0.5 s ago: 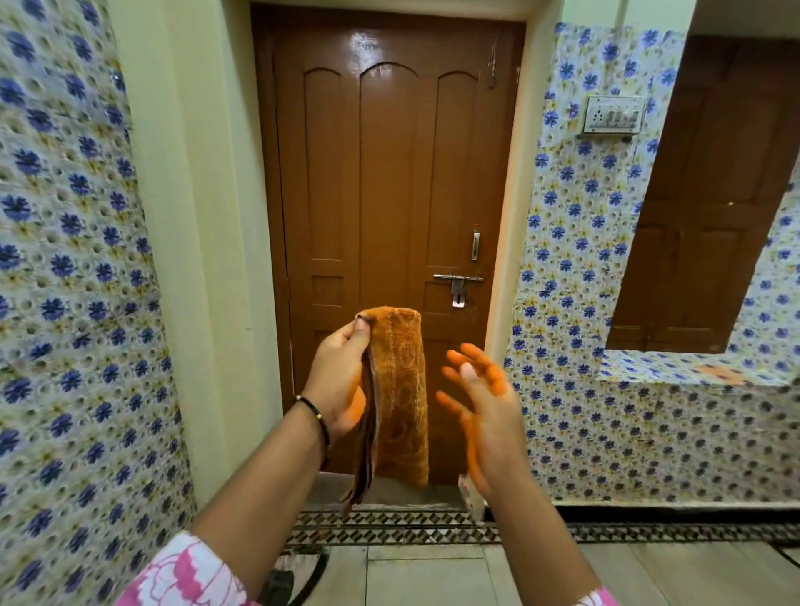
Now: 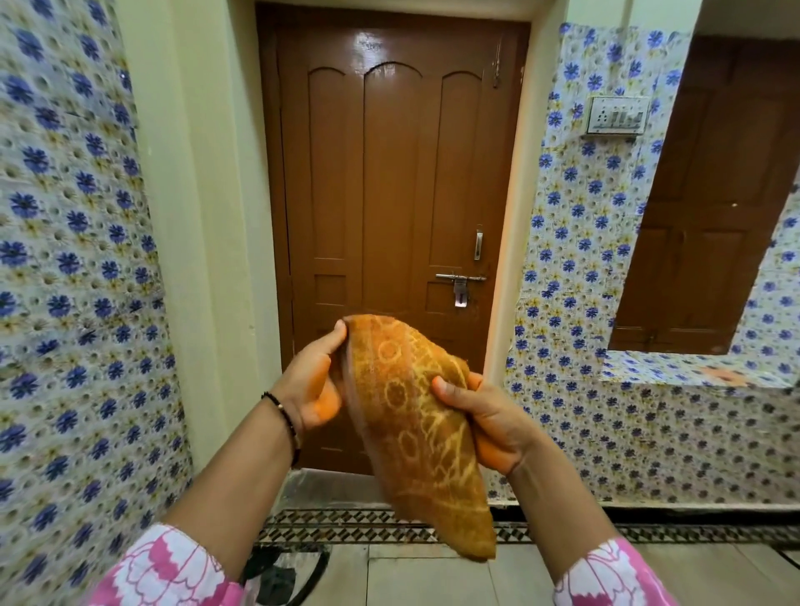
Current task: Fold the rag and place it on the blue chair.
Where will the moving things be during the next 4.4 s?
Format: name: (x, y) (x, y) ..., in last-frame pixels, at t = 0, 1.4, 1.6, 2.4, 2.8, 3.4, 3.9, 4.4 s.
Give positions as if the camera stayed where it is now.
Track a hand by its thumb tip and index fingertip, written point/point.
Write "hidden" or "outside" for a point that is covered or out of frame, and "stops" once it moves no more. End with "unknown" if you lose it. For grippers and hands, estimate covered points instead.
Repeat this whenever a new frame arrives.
orange patterned rag: (415, 425) (410, 417) (407, 424) (369, 452) (382, 452) (447, 563) outside hidden
left hand: (344, 321)/(375, 334) (368, 364)/(390, 384) (362, 365)/(386, 389) (327, 395)/(351, 421) (346, 389)/(368, 407) (396, 501)/(414, 500) outside unknown
right hand: (433, 396)/(414, 382) (458, 387)/(450, 382) (473, 382)/(458, 376) (431, 447)/(420, 441) (434, 428)/(426, 426) (468, 558)/(478, 539) outside unknown

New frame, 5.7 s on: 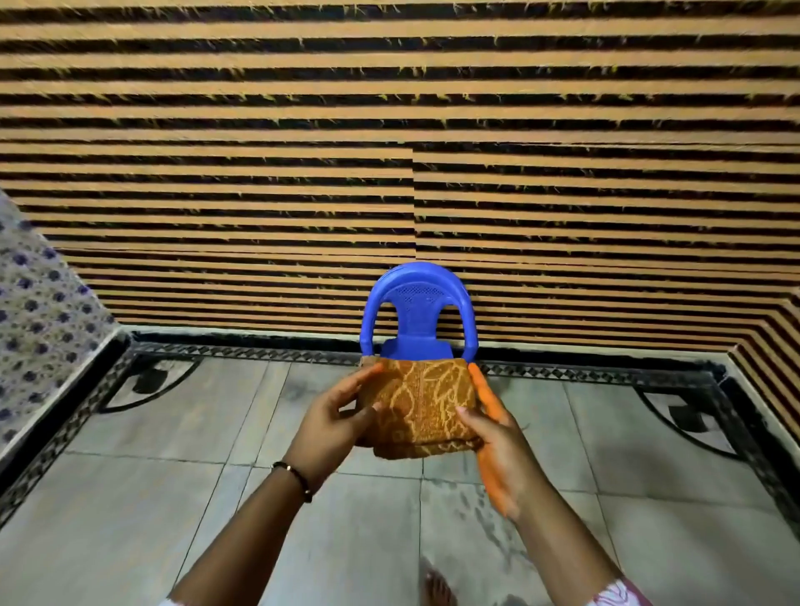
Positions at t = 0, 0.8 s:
orange patterned rag: (419, 406) (420, 297)
left hand: (378, 403)/(382, 361) (399, 297)/(402, 286)
right hand: (452, 412)/(463, 366) (436, 296)/(440, 287)

